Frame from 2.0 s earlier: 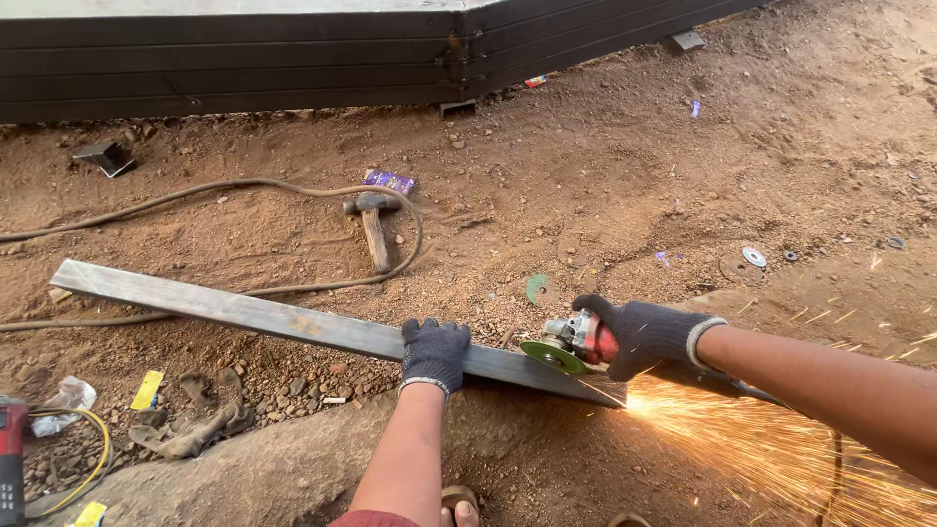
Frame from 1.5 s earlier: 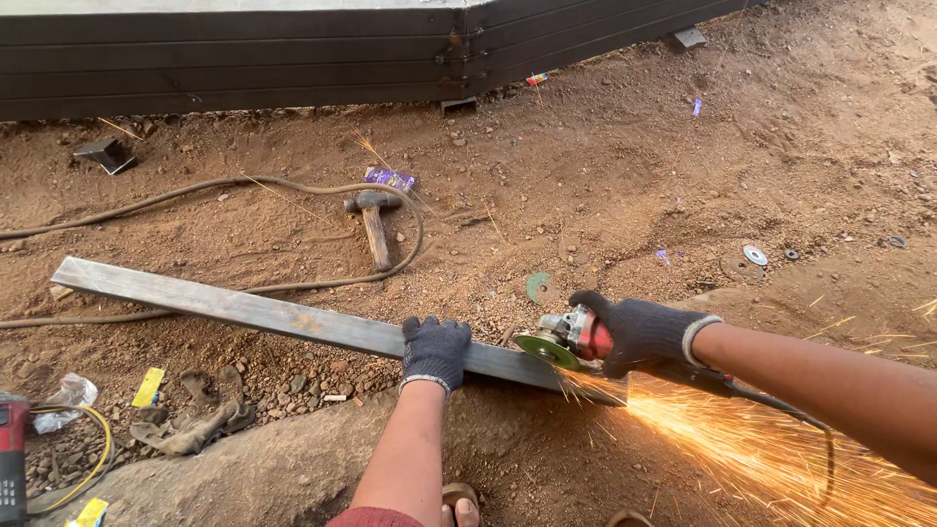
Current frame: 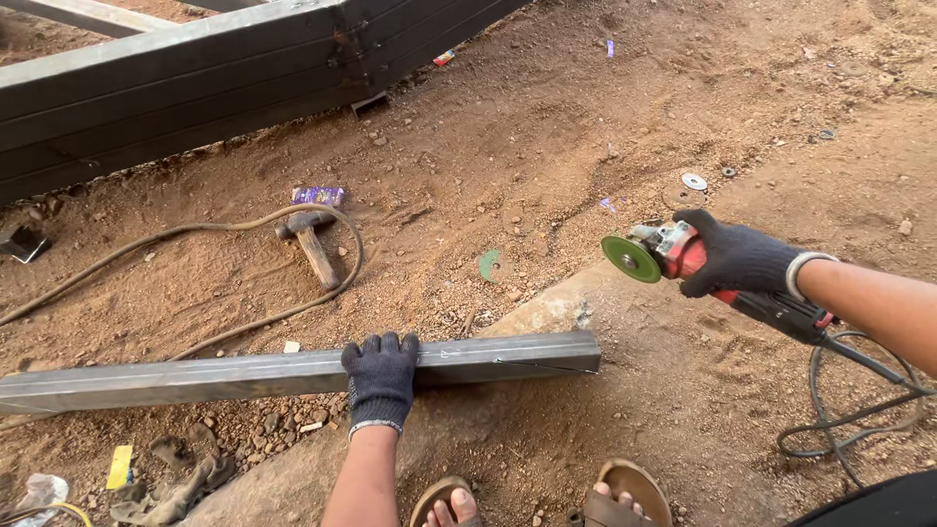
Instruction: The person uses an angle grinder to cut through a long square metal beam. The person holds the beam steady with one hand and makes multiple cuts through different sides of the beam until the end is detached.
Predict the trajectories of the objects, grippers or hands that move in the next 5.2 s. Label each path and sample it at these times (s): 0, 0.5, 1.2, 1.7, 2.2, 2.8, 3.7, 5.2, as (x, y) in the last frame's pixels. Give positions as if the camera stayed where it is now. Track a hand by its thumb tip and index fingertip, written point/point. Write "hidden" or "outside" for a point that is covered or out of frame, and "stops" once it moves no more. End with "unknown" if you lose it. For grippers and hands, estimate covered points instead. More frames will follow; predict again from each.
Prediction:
long square metal beam: (286, 375) (302, 364) (307, 361) (282, 369) (260, 373) (265, 374) (260, 370) (272, 367)
red angle grinder with green disc: (706, 269) (704, 279) (678, 313) (665, 324) (664, 338) (662, 334) (608, 322) (621, 323)
left hand: (399, 358)/(411, 337) (396, 362)/(404, 337) (395, 365)/(404, 348) (393, 372)/(405, 353) (386, 385)/(394, 357) stops
right hand: (686, 293)/(679, 215) (687, 303)/(667, 227) (674, 343)/(630, 270) (665, 355)/(614, 283) (654, 366)/(614, 299) (653, 369)/(615, 297) (602, 359)/(568, 289) (619, 351)/(573, 278)

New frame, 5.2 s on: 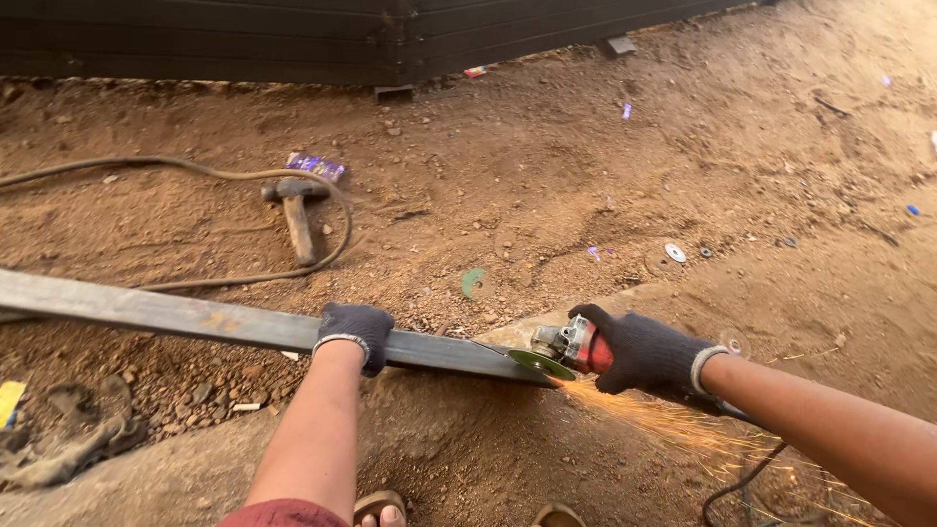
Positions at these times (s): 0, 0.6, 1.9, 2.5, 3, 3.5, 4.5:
long square metal beam: (249, 325) (254, 323) (265, 319) (272, 322) (295, 326) (427, 371) (451, 398)
red angle grinder with green disc: (615, 360) (648, 368) (711, 354) (710, 357) (737, 351) (829, 359) (815, 459)
left hand: (363, 366)/(379, 345) (366, 362)/(382, 340) (378, 352)/(386, 326) (376, 351)/(389, 327) (416, 385)/(419, 332) (564, 413)/(548, 360) (571, 393)/(585, 361)
right hand: (609, 386)/(576, 308) (644, 396)/(608, 324) (696, 376)/(681, 306) (699, 379)/(676, 306) (719, 370)/(707, 302) (797, 356)/(826, 307) (778, 443)/(822, 379)

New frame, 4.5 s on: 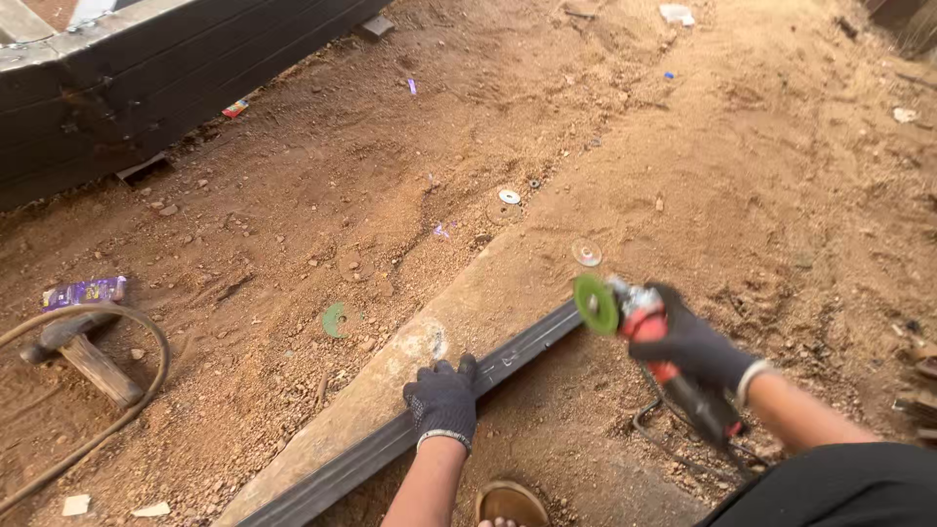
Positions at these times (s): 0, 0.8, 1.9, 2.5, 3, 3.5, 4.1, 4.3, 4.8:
long square metal beam: (348, 470) (367, 463) (366, 465) (363, 464) (359, 464) (398, 431) (387, 432) (383, 435) (372, 440)
red angle grinder with green disc: (659, 354) (633, 379) (624, 370) (615, 365) (602, 356) (614, 374) (599, 379) (600, 376) (603, 370)
left hand: (461, 398)/(463, 362) (477, 409)/(468, 367) (475, 407)/(467, 371) (476, 410)/(469, 367) (469, 409)/(464, 369) (468, 421)/(450, 373) (467, 423)/(446, 377) (468, 421)/(447, 374) (464, 410)/(453, 370)
right hand: (628, 358)/(641, 284) (610, 397)/(620, 321) (606, 389)/(617, 313) (599, 383)/(613, 309) (585, 370)/(601, 303) (600, 389)/(610, 321) (587, 396)/(590, 327) (586, 395)/(590, 325) (590, 388)/(598, 316)

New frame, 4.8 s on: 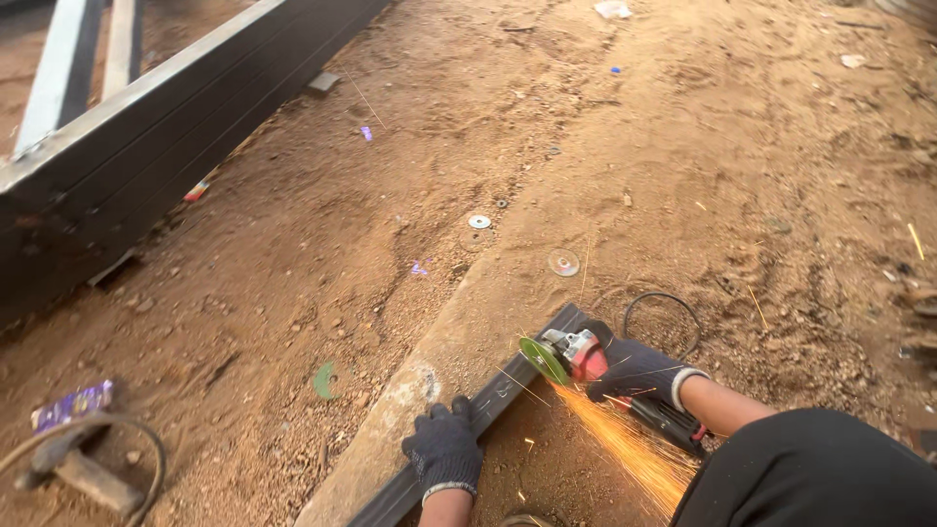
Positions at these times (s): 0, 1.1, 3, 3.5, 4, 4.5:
long square metal beam: (389, 498) (384, 517) outside outside outside outside
red angle grinder with green disc: (606, 376) (604, 372) (676, 293) (601, 273) (522, 253) (439, 359)
left hand: (477, 446)/(458, 407) (476, 446)/(460, 410) (344, 467)/(370, 429) (263, 520)/(287, 483) outside outside
right hand: (596, 398)/(591, 322) (594, 396)/(588, 322) (654, 303)/(668, 254) unknown

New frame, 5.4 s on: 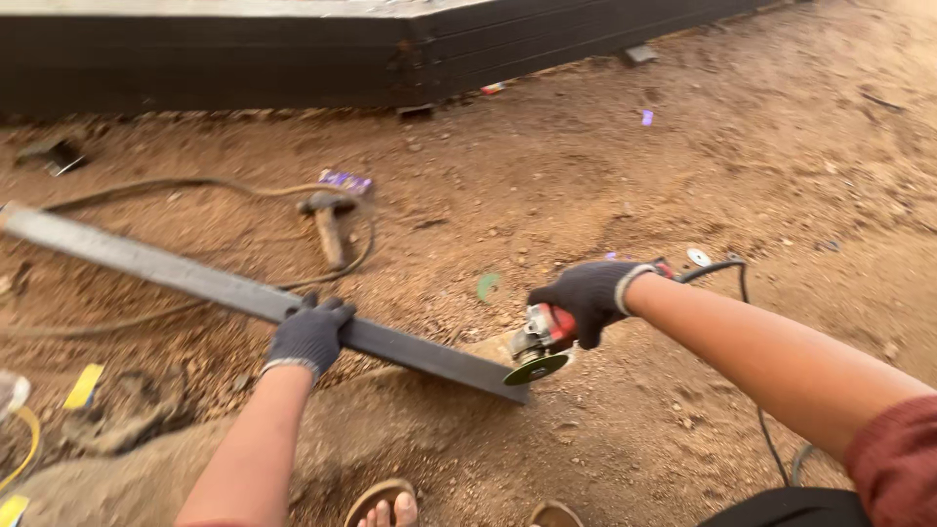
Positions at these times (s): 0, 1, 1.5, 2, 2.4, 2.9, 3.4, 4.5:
right hand: (592, 344)/(534, 311) (596, 344)/(540, 307) (599, 341)/(541, 301) (605, 336)/(554, 304) (597, 350)/(549, 313) (599, 351)/(546, 303) (594, 355)/(543, 307) (599, 355)/(551, 304)

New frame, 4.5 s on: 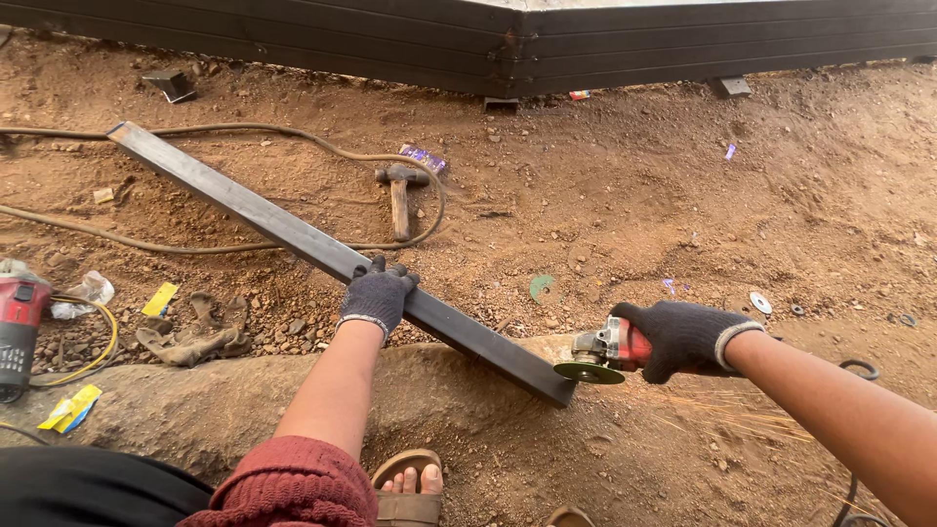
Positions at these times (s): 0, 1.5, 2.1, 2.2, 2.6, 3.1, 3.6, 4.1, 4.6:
long square metal beam: (341, 261) (344, 261) (348, 264) (348, 265) (351, 267) (352, 266) (355, 267) (360, 268) (336, 253)
red angle grinder with green disc: (641, 346) (613, 344) (591, 337) (588, 334) (581, 332) (565, 328) (557, 326) (559, 325) (699, 331)
right hand: (657, 376)/(614, 315) (625, 371)/(587, 304) (606, 364)/(569, 296) (603, 362)/(565, 296) (592, 364)/(559, 298) (581, 357)/(548, 289) (569, 354)/(537, 294) (567, 349)/(537, 288) (703, 361)/(668, 312)

